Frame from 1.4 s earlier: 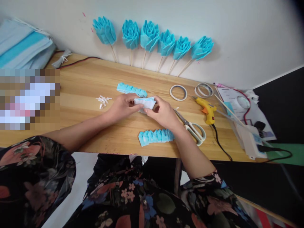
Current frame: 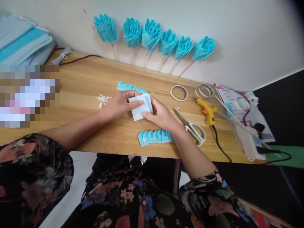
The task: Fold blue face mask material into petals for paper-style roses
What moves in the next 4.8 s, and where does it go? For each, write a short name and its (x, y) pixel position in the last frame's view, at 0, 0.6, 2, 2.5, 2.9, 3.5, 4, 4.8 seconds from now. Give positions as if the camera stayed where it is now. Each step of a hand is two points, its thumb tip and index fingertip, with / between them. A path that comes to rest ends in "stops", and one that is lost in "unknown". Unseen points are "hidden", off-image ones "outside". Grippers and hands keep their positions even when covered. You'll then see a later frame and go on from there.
stack of light blue mask squares: (141, 106) (148, 105) (145, 105) (146, 105) (149, 102) (146, 115) stops
single blue mask piece (petal): hidden hidden hidden hidden hidden hidden (150, 105) (141, 94)
left hand: (144, 103)/(140, 104) (145, 108)/(145, 106) (147, 106)/(145, 102) (144, 103)/(141, 108) (146, 109)/(141, 112) (144, 111)/(138, 117) (144, 98)/(140, 106) (143, 96)/(138, 104)
right hand: (143, 113)/(141, 95) (152, 104)/(148, 98) (151, 102)/(150, 102) (149, 103)/(150, 96) (157, 96)/(156, 98) (148, 106)/(149, 108) (155, 98)/(151, 101) (163, 95)/(158, 89)

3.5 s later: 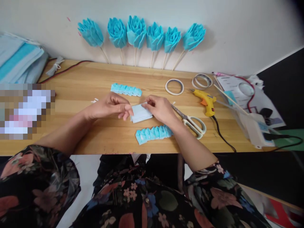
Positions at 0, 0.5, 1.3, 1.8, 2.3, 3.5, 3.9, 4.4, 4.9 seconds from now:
single blue mask piece (petal): hidden (143, 103) (132, 93) (134, 95) (135, 93) (139, 95) (135, 92) (135, 93) (136, 94)
left hand: (135, 110)/(132, 117) (136, 98)/(134, 106) (134, 96)/(132, 104) (135, 97)/(134, 107) (139, 103)/(136, 106) (137, 98)/(134, 106) (135, 95)/(129, 105) (138, 98)/(130, 108) (137, 101)/(132, 111)
right hand: (143, 105)/(144, 106) (148, 96)/(144, 99) (154, 92)/(148, 86) (145, 98)/(144, 98) (146, 96)/(145, 97) (140, 103)/(139, 88) (147, 102)/(141, 82) (140, 103)/(137, 104) (142, 100)/(143, 96)

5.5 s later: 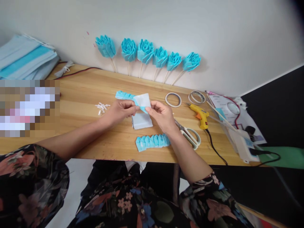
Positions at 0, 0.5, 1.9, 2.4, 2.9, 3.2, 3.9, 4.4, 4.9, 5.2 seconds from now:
single blue mask piece (petal): (142, 102) (144, 104) (145, 115) (144, 114) (144, 110) (146, 108) (145, 111) (140, 102) stops
left hand: (141, 108)/(134, 114) (141, 107)/(137, 111) (145, 113)/(140, 119) (143, 111)/(138, 118) (141, 109)/(139, 113) (142, 107)/(139, 114) (144, 113)/(141, 116) (140, 104)/(133, 110) (142, 108)/(135, 112) (142, 109)/(135, 113)
right hand: (145, 109)/(145, 108) (143, 110)/(146, 112) (149, 110)/(144, 112) (149, 108)/(143, 109) (142, 110)/(144, 111) (144, 106)/(148, 109) (143, 110)/(148, 114) (148, 109)/(142, 103) (143, 110)/(143, 109) (143, 109)/(144, 107)

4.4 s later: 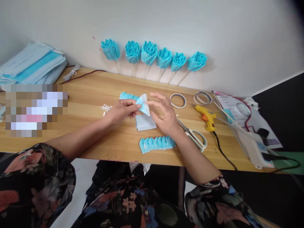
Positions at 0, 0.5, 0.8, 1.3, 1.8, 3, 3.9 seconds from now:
single blue mask piece (petal): (143, 104) (144, 105) (144, 105) (143, 105) (143, 104) (146, 109) (146, 111)
left hand: (143, 107)/(136, 112) (146, 110)/(139, 114) (145, 111)/(138, 114) (145, 108)/(137, 112) (145, 108)/(138, 113) (146, 113)/(142, 117) (146, 114)/(139, 119)
right hand: (152, 111)/(145, 105) (147, 112)/(147, 111) (146, 111)/(147, 108) (145, 115)/(143, 107) (146, 113)/(143, 113) (146, 111)/(153, 115) (145, 111)/(146, 110)

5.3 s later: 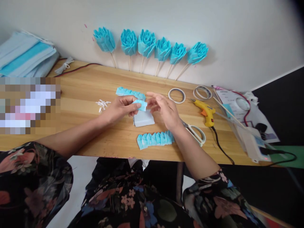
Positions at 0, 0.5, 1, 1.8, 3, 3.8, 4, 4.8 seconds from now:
single blue mask piece (petal): (141, 105) (141, 106) (140, 106) (140, 104) (139, 104) (141, 105) (142, 106) (143, 112)
small white tape piece: hidden hidden hidden hidden hidden (179, 115) (181, 116) (146, 109)
left hand: (143, 105)/(136, 112) (144, 107)/(136, 113) (144, 106)/(138, 109) (143, 103)/(138, 107) (141, 106)/(136, 108) (143, 108)/(138, 109) (143, 108)/(138, 110) (147, 114)/(137, 115)
right hand: (155, 97)/(145, 97) (145, 105)/(147, 112) (145, 105)/(147, 109) (144, 107)/(147, 110) (177, 86)/(170, 89) (182, 118)/(179, 118) (184, 117)/(182, 117) (151, 113)/(144, 111)

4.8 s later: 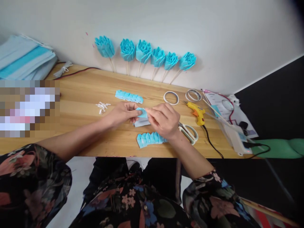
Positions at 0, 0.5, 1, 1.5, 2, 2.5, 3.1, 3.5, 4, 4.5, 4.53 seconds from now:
single blue mask piece (petal): (142, 113) (141, 112) (141, 110) (143, 112) (142, 109) (144, 109) (141, 104) stops
right hand: (150, 113)/(144, 112) (148, 114)/(142, 114) (148, 114)/(142, 113) (149, 110)/(144, 102) (146, 111)/(143, 101) (146, 110)/(144, 101) (181, 103)/(176, 101) (172, 112)/(171, 113) stops

